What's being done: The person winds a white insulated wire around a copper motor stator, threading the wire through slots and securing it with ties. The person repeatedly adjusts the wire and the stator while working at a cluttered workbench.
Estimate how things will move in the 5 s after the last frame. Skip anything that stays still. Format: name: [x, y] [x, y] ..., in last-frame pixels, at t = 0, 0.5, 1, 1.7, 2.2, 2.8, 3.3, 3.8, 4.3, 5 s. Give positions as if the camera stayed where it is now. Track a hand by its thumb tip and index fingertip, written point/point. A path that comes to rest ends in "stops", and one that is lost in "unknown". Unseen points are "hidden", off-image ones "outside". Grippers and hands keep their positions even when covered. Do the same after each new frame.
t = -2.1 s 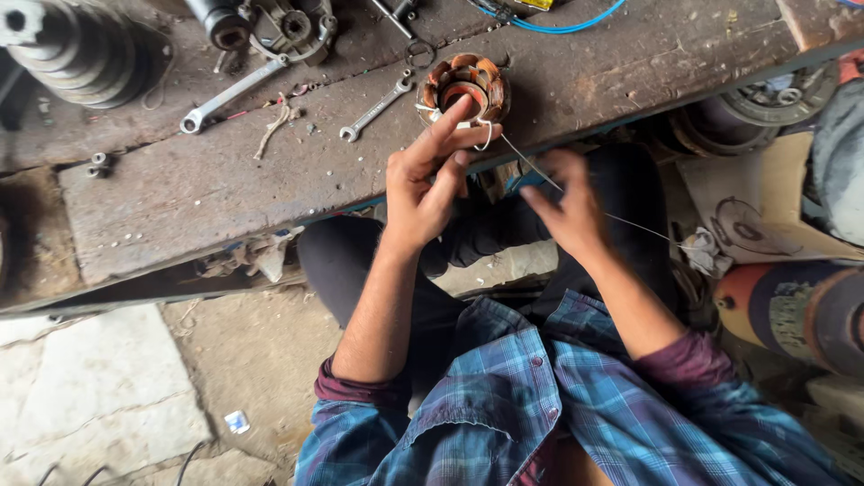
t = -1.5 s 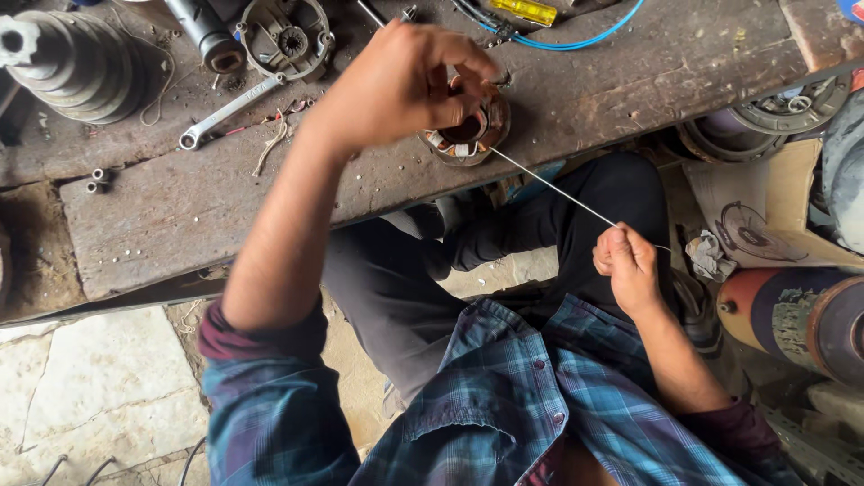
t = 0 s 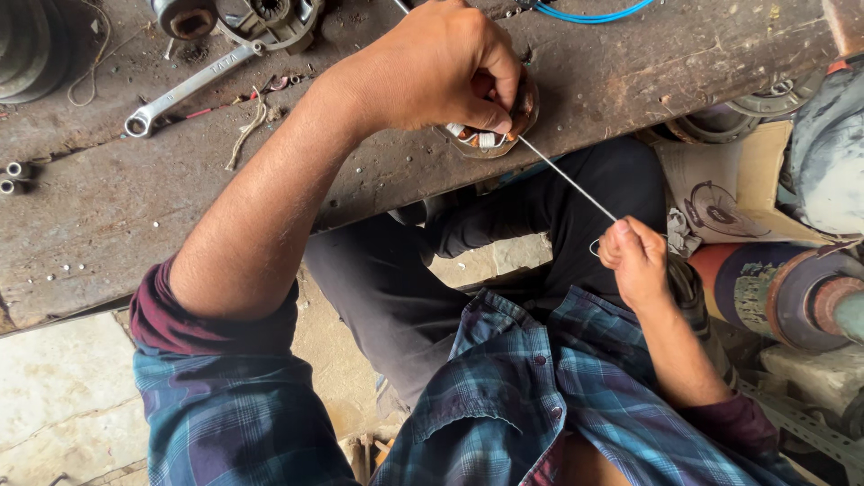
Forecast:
white binding cord: [572, 182] [565, 193] [618, 203] [574, 259] [598, 97] [569, 140] [495, 50] [503, 46] [546, 70] [601, 105]
left hand: [499, 126]/[507, 105] [514, 116]/[525, 57] [478, 168]/[534, 73] [548, 119]/[584, 81] [558, 66]/[546, 93] [568, 142]/[529, 155] outside [769, 329]/[727, 258] [729, 332]/[701, 310] [551, 111]/[557, 116]
right hand: [620, 222]/[621, 251] [626, 261]/[616, 260] [782, 295]/[768, 299] [677, 230]/[644, 242] [611, 125]/[596, 156] [620, 111]/[612, 131] outside outside outside [644, 116]/[634, 118]

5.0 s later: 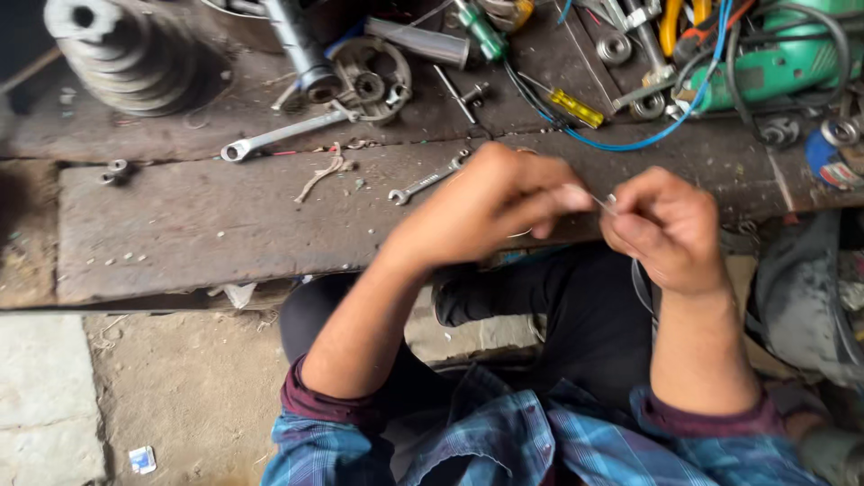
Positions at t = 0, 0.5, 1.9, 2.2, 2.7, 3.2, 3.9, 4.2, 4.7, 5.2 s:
white binding cord: [602, 205] [447, 223] [484, 274] [489, 277] [482, 264] [491, 257] [506, 251] [505, 254] [512, 248] [491, 239]
left hand: [566, 204]/[569, 208] [12, 107]/[43, 81] [502, 201]/[493, 195] [506, 233]/[503, 147] [520, 208]/[527, 150] [523, 182]/[535, 137] [509, 149]/[498, 129] [510, 153]/[498, 132] [513, 159]/[507, 128] [516, 172]/[516, 137]
right hand: [634, 219]/[624, 219] [679, 312]/[672, 324] [657, 220]/[655, 213] [643, 165]/[639, 161] [605, 155]/[606, 152] [552, 173]/[560, 168] [592, 161]/[604, 159] [587, 162]/[600, 160] [517, 172]/[523, 164] [547, 218]/[556, 214]

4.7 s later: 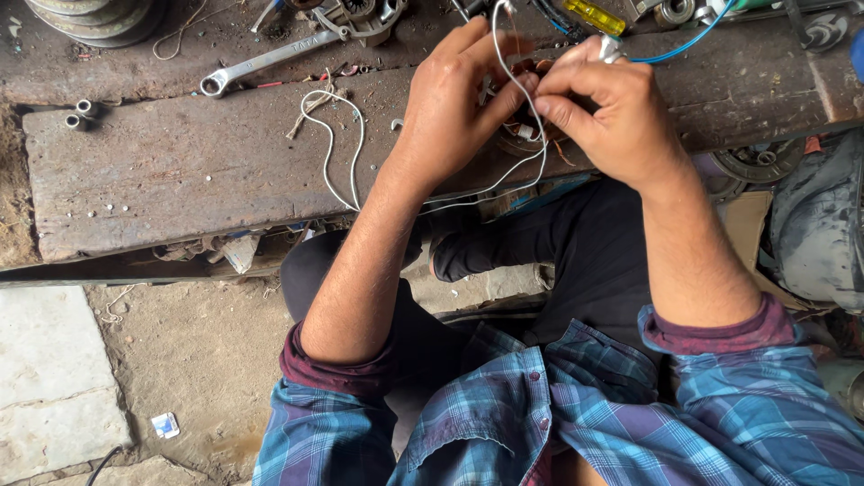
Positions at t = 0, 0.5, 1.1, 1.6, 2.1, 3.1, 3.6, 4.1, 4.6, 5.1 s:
copper-wound motor stator: [537, 108] [536, 106] [538, 102] [538, 102] [538, 102] [538, 102] [553, 102] stops
white binding cord: [529, 182] [507, 175] [598, 183] [633, 253] [623, 187] [565, 174] [617, 206] [611, 207] [645, 229] [603, 237]
left hand: [532, 80]/[526, 44] [535, 95]/[536, 52] [593, 128]/[579, 82] [708, 221]/[699, 174] [679, 239]/[647, 162] [603, 64]/[622, 38] [546, 131]/[560, 122] [529, 136]/[538, 129] [520, 145]/[538, 131] [519, 144]/[529, 136]
right hand: [535, 99]/[541, 88] [566, 152]/[576, 146] [688, 268]/[691, 268] [655, 253]/[660, 239] [675, 244]/[665, 249] [564, 260]/[562, 215] [680, 264]/[664, 271] [681, 278]/[666, 282] [823, 284]/[813, 296] [708, 299]/[721, 313]

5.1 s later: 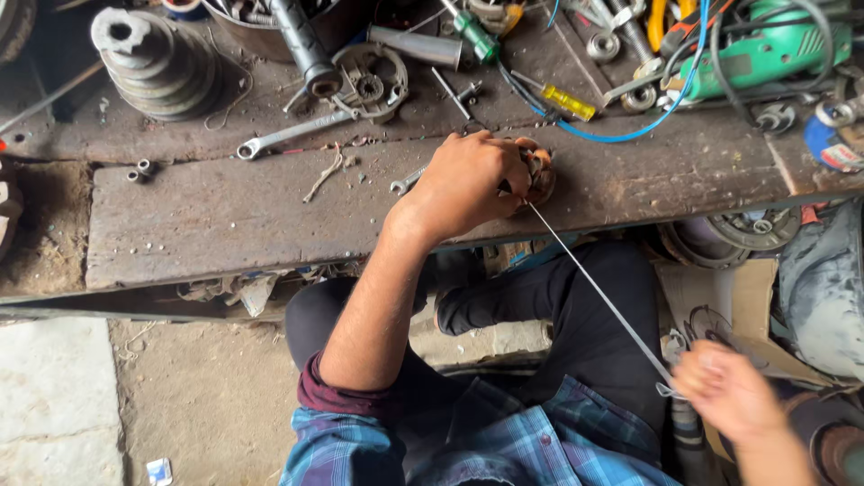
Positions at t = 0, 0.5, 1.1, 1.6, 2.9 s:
white binding cord: [603, 294] [587, 321] [599, 312] [534, 238] [550, 280]
left hand: [504, 206]/[512, 200] [528, 218]/[516, 201] [607, 259]/[609, 231] [670, 308]/[664, 273] [593, 247]/[599, 146]
right hand: [711, 360]/[726, 376] [659, 395]/[672, 412] [678, 338]/[663, 338] [654, 306]/[637, 300] [630, 258]/[624, 253]

